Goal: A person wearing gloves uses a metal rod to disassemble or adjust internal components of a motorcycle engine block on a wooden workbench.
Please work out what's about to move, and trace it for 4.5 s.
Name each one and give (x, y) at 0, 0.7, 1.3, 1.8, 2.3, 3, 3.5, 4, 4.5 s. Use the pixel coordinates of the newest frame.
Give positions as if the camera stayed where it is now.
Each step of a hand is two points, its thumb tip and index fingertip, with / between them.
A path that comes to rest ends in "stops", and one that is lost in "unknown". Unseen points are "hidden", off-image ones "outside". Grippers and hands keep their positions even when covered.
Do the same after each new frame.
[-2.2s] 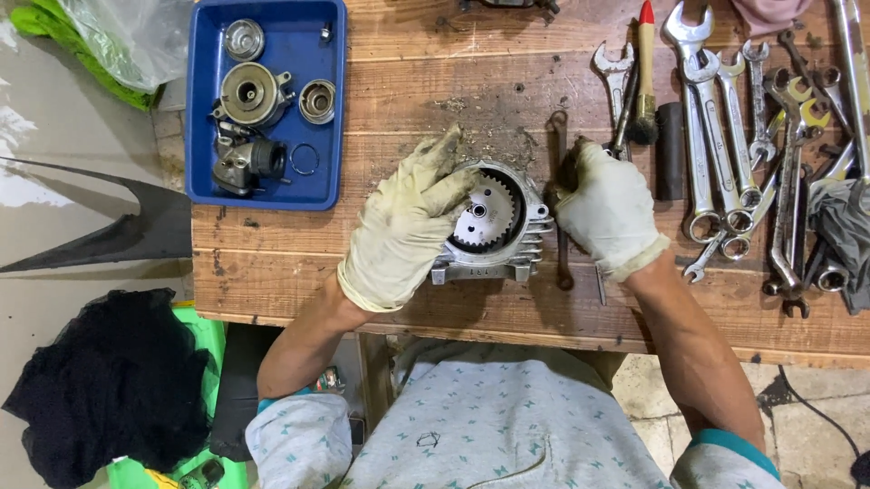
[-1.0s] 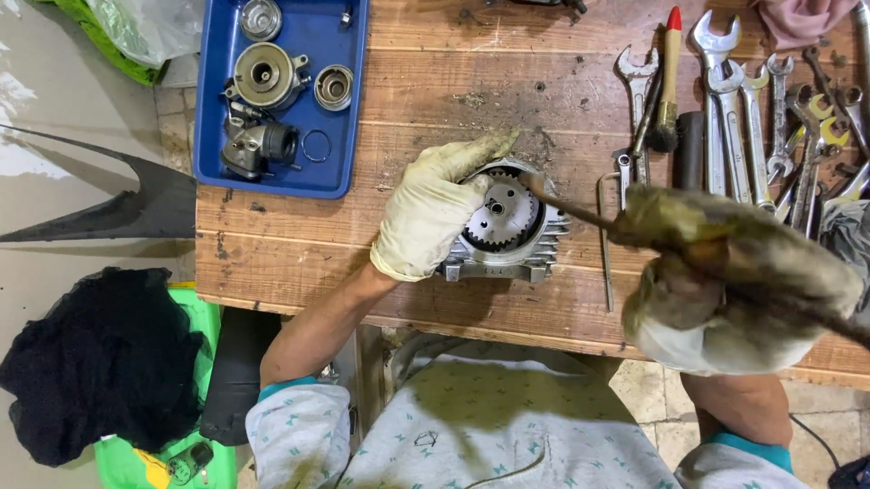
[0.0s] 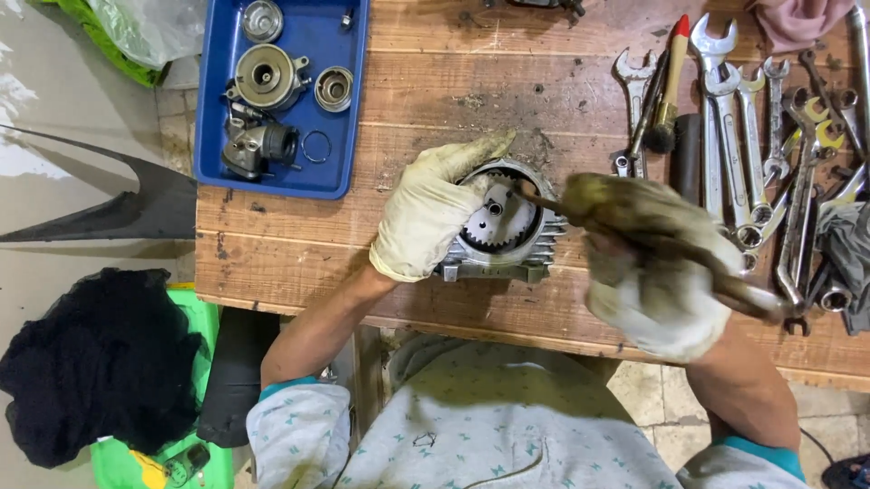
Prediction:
rusty double-ended ring wrench: (650, 244) (735, 258) (752, 297) (744, 315) (730, 321) (725, 315) (667, 286) (574, 216) (575, 216)
toothed metal cam sprocket: (496, 209) (496, 212) (500, 212) (505, 214) (505, 218) (501, 229) (271, 109) (291, 119) (318, 115)
left hand: (486, 180)/(495, 138) (473, 191)/(482, 172) (459, 199)/(474, 179) (470, 194)/(475, 201) (469, 191)/(476, 198) (501, 238)/(502, 215) (260, 123)/(261, 134) (282, 84)/(282, 111) (290, 79)/(294, 112)
right hand: (601, 239)/(612, 221) (797, 283)/(805, 254) (808, 303)/(825, 294) (765, 314)/(777, 302) (742, 315)/(755, 305) (739, 310)/(748, 301) (679, 271)/(710, 239) (569, 196)/(584, 181) (573, 190)/(590, 173)

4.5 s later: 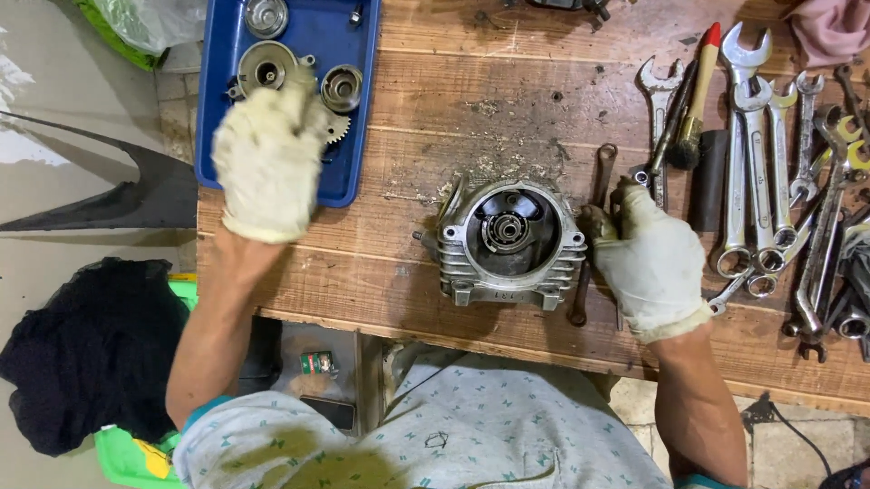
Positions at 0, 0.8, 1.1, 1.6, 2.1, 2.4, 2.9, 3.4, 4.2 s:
long L-shaped hex key: (618, 316) (618, 316) (618, 316) (634, 267) (831, 305) (734, 260) (588, 279) (591, 284) (586, 288)
left hand: (301, 94)/(304, 128) (525, 201)/(551, 150) (522, 198)/(551, 162) (533, 196)/(557, 159) (535, 195)/(545, 115) (531, 186)/(569, 111) (534, 201)/(530, 212) (527, 187)/(553, 145) (543, 195)/(555, 168)
right hand: (593, 213)/(611, 195) (734, 236)/(744, 212) (633, 268)/(636, 251) (615, 284)/(623, 269) (752, 267)/(746, 241) (671, 216)/(662, 194) (588, 264)/(575, 219) (610, 284)/(608, 257) (604, 286)/(588, 264)

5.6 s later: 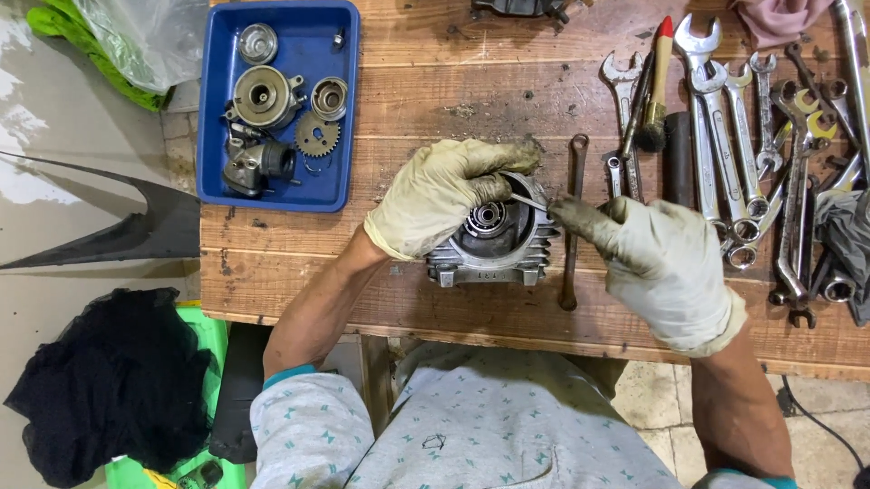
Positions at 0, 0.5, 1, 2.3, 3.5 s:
long L-shaped hex key: (555, 211) (565, 167) (565, 143) (545, 219) (565, 125)
left hand: (513, 185)/(530, 156) (514, 185)/(532, 155) (515, 185)/(526, 165) (501, 172)/(515, 151) (488, 203)/(515, 164)
right hand: (647, 238)/(566, 199) (616, 139)/(612, 138) (607, 97)/(591, 84) (598, 260)/(566, 208) (675, 32)/(692, 67)

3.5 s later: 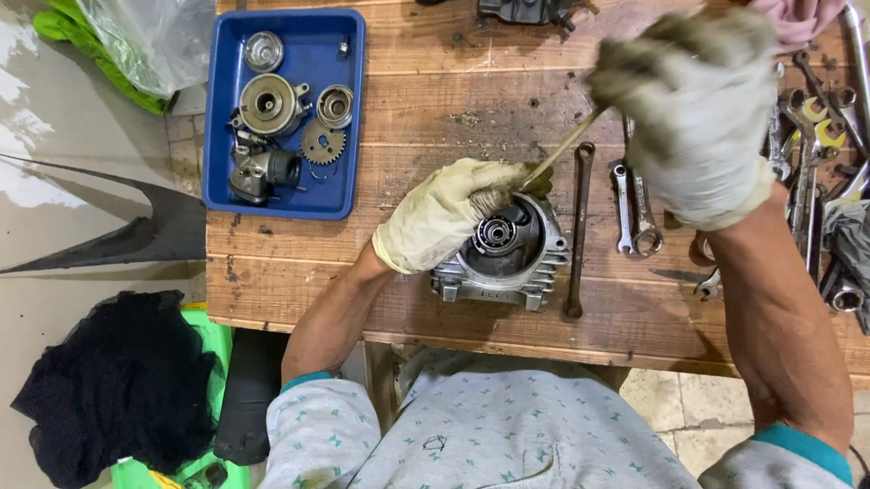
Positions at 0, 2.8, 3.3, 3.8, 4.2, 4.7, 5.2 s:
long L-shaped hex key: (571, 139) hidden hidden (548, 186) (551, 238) (547, 225) (550, 229)
finned aluminium cylinder head: (502, 246) (497, 256) (486, 257) (493, 263) (490, 262) (484, 267) (483, 269)
left hand: (493, 213)/(519, 174) (524, 216)/(529, 192) (523, 204)/(528, 178) (526, 231)/(534, 201) (514, 227)/(528, 201) (515, 233)/(524, 201) (514, 233)/(532, 200)

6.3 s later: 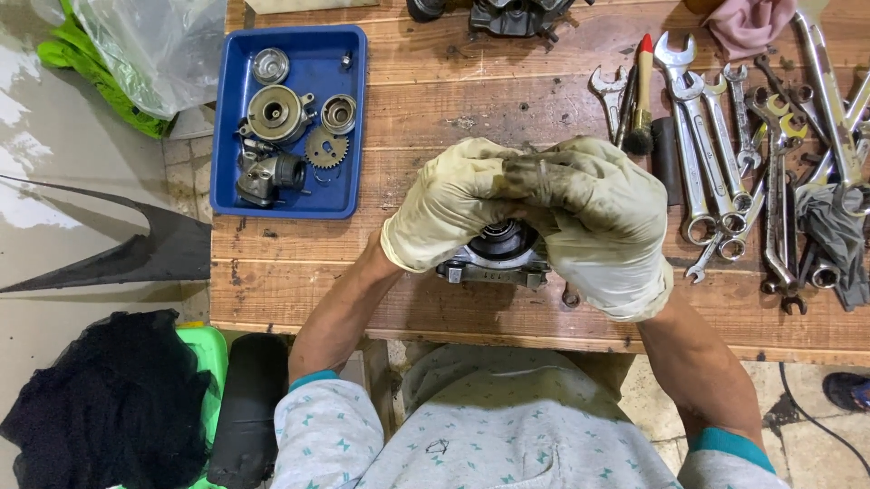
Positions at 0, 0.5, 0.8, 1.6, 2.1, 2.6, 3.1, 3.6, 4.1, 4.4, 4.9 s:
long L-shaped hex key: (546, 193) (549, 210) (539, 214) (550, 203) (557, 197) (540, 212) (549, 185) (544, 200) (564, 210) (567, 221) (547, 184)
left hand: (525, 211)/(539, 184) (512, 212)/(520, 154) (491, 196)/(507, 158) (516, 229)/(532, 150) (560, 196)/(565, 129) (537, 239)/(525, 159) (537, 225)/(530, 152) (529, 206)/(530, 148) (535, 187)/(546, 136) (574, 192)/(604, 150) (595, 185)/(620, 92)
right hand: (497, 195)/(508, 176) (488, 198)/(523, 177) (506, 182)/(515, 175) (546, 180)/(530, 165) (520, 188)/(532, 150) (513, 198)/(518, 172) (531, 191)/(533, 176) (529, 191)/(527, 167) (520, 202)/(525, 162) (526, 207)/(543, 175) (545, 186)/(537, 180)

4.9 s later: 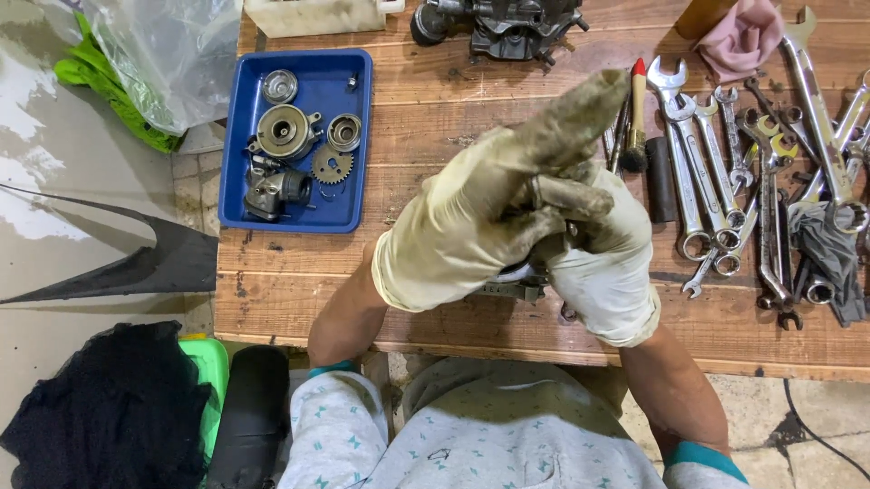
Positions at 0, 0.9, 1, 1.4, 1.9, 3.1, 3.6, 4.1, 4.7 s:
long L-shaped hex key: (540, 197) (559, 204) (562, 205) (572, 209) (532, 207) (551, 201) (549, 199) (554, 212) (543, 216)
left hand: (584, 199)/(605, 112) (545, 203)/(591, 165) (484, 239)/(544, 133) (565, 198)/(594, 152) (583, 198)/(585, 77) (529, 189)/(572, 82) (551, 193)/(548, 114) (543, 211)/(541, 121) (548, 217)/(548, 156)
right hand: (539, 199)/(531, 194) (538, 199)/(537, 191) (552, 192)/(552, 177) (623, 163)/(681, 114) (503, 205)/(547, 154) (581, 213)/(618, 132) (500, 200)/(549, 143) (530, 186)/(556, 149) (515, 202)/(550, 147)

